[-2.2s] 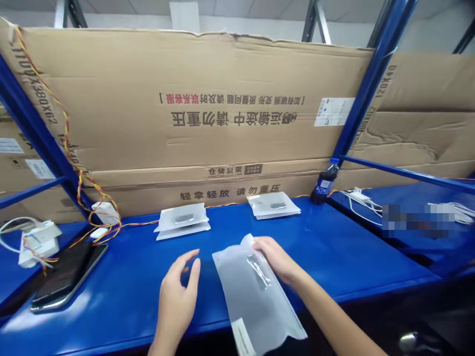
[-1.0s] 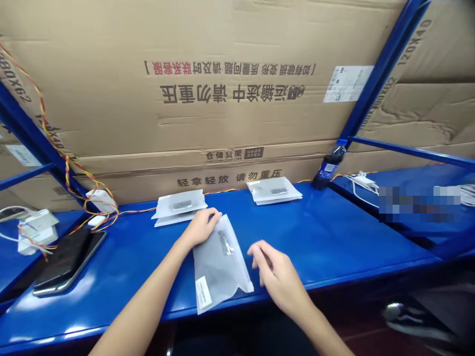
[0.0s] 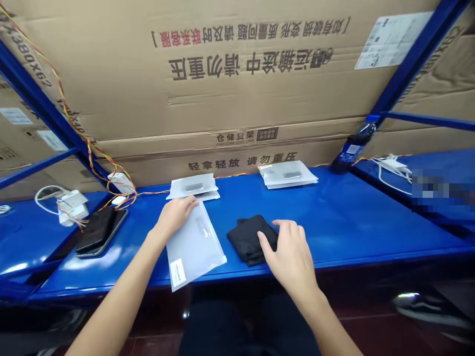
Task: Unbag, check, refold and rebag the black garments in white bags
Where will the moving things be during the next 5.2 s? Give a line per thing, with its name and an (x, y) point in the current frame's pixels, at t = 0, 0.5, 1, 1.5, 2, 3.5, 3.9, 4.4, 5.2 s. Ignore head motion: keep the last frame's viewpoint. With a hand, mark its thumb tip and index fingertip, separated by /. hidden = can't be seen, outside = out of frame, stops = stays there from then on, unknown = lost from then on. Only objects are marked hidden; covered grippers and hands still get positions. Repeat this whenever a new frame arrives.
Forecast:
frosted white zip bag: (194, 244) (174, 230) stops
black garment: (252, 238) (261, 235) (271, 230) (262, 229) (265, 221) (258, 243) (258, 243) (269, 245) (264, 231)
left hand: (197, 202)/(196, 208) (251, 228)/(253, 224) (259, 243)/(260, 229) (227, 240)/(227, 222) (222, 229)/(224, 230) (241, 198)/(236, 202) (240, 200)/(236, 200) (242, 238)/(245, 239) (221, 220)/(220, 218)
right hand: (260, 230)/(268, 221) (271, 220)/(265, 221) (271, 238)/(278, 216) (307, 220)/(312, 212) (321, 216)/(318, 214) (277, 197)/(279, 194) (280, 194)/(281, 193) (313, 229)/(303, 229) (309, 222)/(307, 217)

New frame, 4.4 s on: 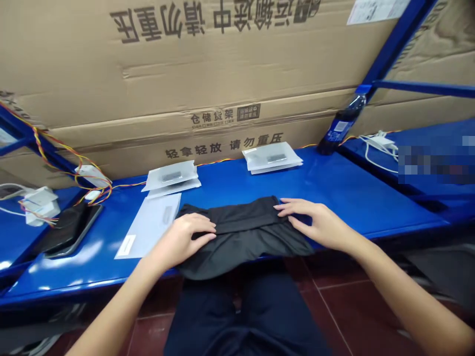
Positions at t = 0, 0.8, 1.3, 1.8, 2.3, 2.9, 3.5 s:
frosted white zip bag: (151, 225) (151, 225) (151, 225) (151, 225) (151, 225) (148, 226) (199, 234)
black garment: (243, 235) (241, 221) (239, 223) (229, 222) (250, 221) (224, 228) (287, 232)
left hand: (215, 231)/(219, 231) (195, 212)/(196, 210) (241, 248)/(245, 233) (232, 252)/(240, 243) (217, 253)/(226, 246) (171, 224)/(167, 220) (180, 258)/(204, 242)
right hand: (289, 215)/(279, 216) (286, 209)/(286, 203) (282, 200)/(287, 197) (243, 219)/(246, 211) (270, 209)/(282, 212) (217, 246)/(219, 218) (282, 231)/(278, 214)

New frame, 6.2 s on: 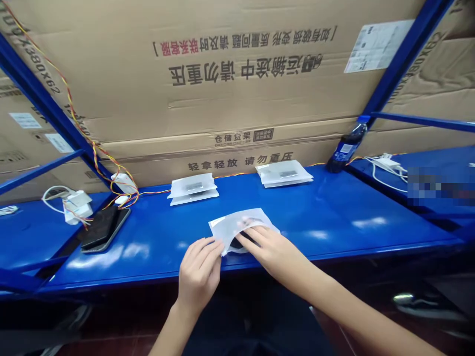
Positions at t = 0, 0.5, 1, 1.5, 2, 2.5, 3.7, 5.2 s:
frosted white zip bag: (241, 228) (247, 232) (237, 233) (240, 217) (240, 179) stops
frosted white zip bag: (193, 185) (193, 185) (193, 185) (193, 185) (193, 185) (193, 183) (237, 234) (228, 228)
left hand: (217, 251)/(226, 248) (225, 256)/(235, 253) (213, 255)/(222, 258) (214, 245)/(219, 239) (212, 236)/(215, 231) (199, 199)/(201, 201) (250, 210)/(248, 213) (228, 192)/(225, 203)
right hand: (252, 243)/(235, 232) (265, 254)/(257, 251) (272, 239)/(263, 240) (244, 211)/(228, 204) (246, 191)/(234, 174) (289, 231)/(283, 231) (242, 197)/(250, 210) (240, 207)/(237, 205)

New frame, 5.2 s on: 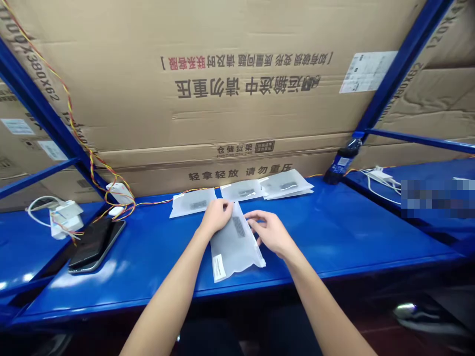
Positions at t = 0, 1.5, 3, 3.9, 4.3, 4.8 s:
frosted white zip bag: (235, 243) (231, 251) (176, 246) stops
black garment: hidden (252, 230) (264, 233) (274, 254) (274, 256) (266, 252)
left hand: (231, 204)/(229, 216) (224, 207)/(221, 218) (235, 249)/(235, 232) (241, 263)/(247, 259) (251, 222)/(247, 228) (248, 209)/(239, 213)
right hand: (246, 220)/(243, 218) (247, 226)/(257, 230) (301, 221)/(301, 218) (331, 256)/(322, 254) (307, 218)/(300, 216) (287, 209)/(290, 207)

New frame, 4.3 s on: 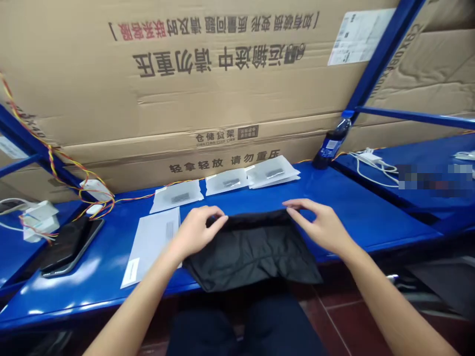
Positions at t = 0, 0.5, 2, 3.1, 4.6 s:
black garment: (251, 249) (248, 243) (250, 235) (232, 240) (234, 266)
left hand: (227, 216)/(225, 222) (229, 202)/(222, 206) (211, 223)/(211, 218) (242, 274)/(252, 268) (174, 240)/(172, 237)
right hand: (286, 208)/(280, 206) (270, 199)/(273, 197) (292, 224)/(292, 219) (249, 228)/(252, 217) (250, 279)/(222, 259)

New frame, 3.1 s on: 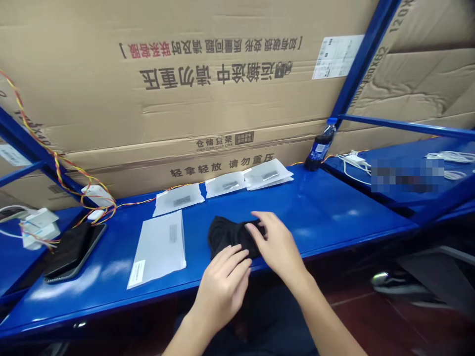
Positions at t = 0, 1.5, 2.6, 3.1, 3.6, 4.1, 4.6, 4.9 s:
frosted white zip bag: (159, 248) (158, 244) (224, 231) (228, 246) (223, 251) (227, 179) stops
black garment: (235, 237) (238, 261) hidden hidden hidden hidden hidden hidden
frosted white zip bag: (178, 199) (178, 199) (178, 199) (178, 199) (178, 199) (178, 199) (178, 201) (183, 218)
left hand: (246, 267)/(255, 261) (179, 240)/(177, 238) (220, 260)/(253, 229) (204, 291)/(215, 283) (190, 287)/(200, 286) (196, 266)/(202, 260) (171, 216)/(174, 213) (197, 229)/(199, 230)
right hand: (251, 225)/(252, 215) (253, 274)/(227, 255) unknown

